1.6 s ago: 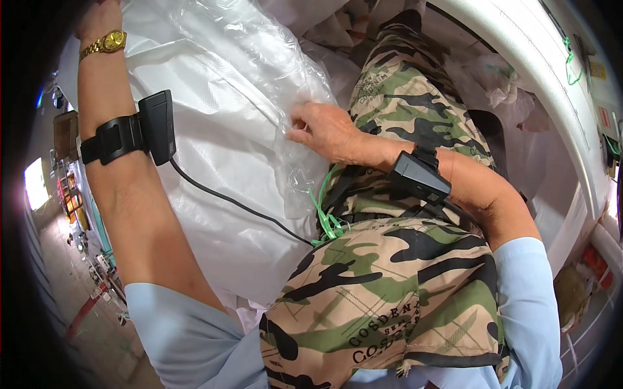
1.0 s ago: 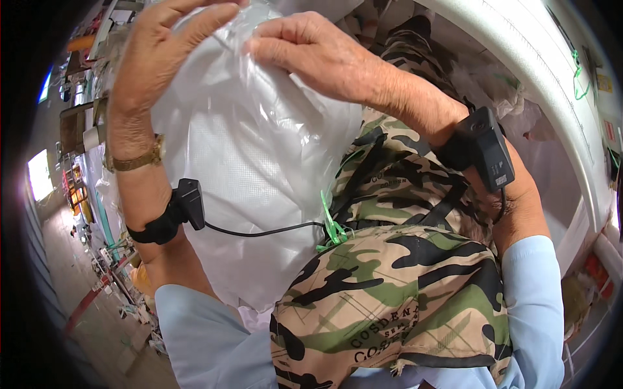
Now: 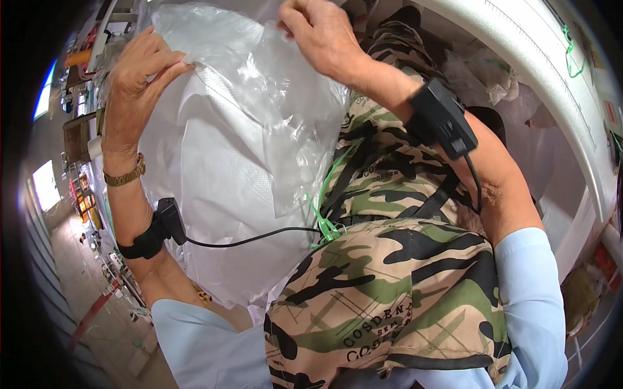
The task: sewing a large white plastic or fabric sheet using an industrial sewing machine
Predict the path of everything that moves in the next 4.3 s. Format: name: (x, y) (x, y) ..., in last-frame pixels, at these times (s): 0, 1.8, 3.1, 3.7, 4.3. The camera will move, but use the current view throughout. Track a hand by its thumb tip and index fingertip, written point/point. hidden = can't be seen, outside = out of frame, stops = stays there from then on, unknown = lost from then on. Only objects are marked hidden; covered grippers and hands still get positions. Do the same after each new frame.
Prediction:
large white woven plastic sheet with clear liner: (238, 151) (209, 114) (205, 137) (218, 127) (257, 73)
right hand: (276, 17)/(275, 29) (316, 36)/(305, 26) (265, 62)/(268, 30) (259, 91)/(259, 83) (239, 26)/(254, 34)

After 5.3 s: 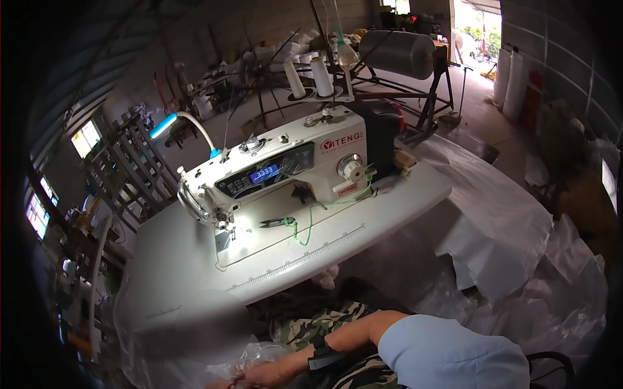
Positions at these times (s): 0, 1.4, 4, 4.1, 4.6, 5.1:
large white woven plastic sheet with clear liner: (238, 368) outside outside outside (222, 383) (235, 368)
left hand: (227, 388)/(226, 382) (166, 386)/(165, 384) unknown
right hand: outside/(258, 388) outside (241, 381)/(240, 374) (238, 374)/(238, 369) (236, 347)/(233, 345) (239, 325)/(239, 320)

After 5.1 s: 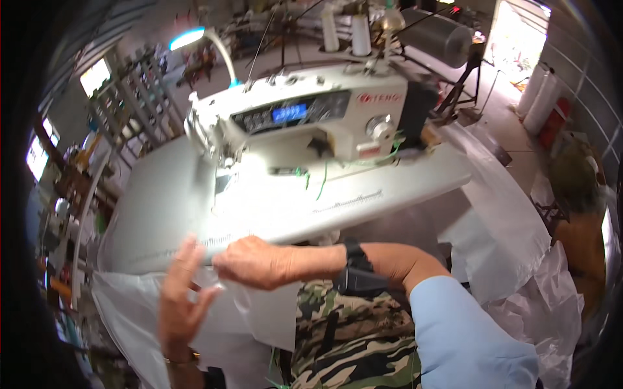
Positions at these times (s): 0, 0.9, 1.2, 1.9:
large white woven plastic sheet with clear liner: (219, 326) (262, 314) (273, 304) (276, 306)
left hand: (204, 286)/(191, 245) (275, 278)/(277, 258) (294, 277)/(287, 272) (299, 274)/(283, 273)
right hand: (231, 277)/(232, 271) (284, 277)/(291, 272) (402, 238)/(406, 229) (459, 255)/(471, 236)

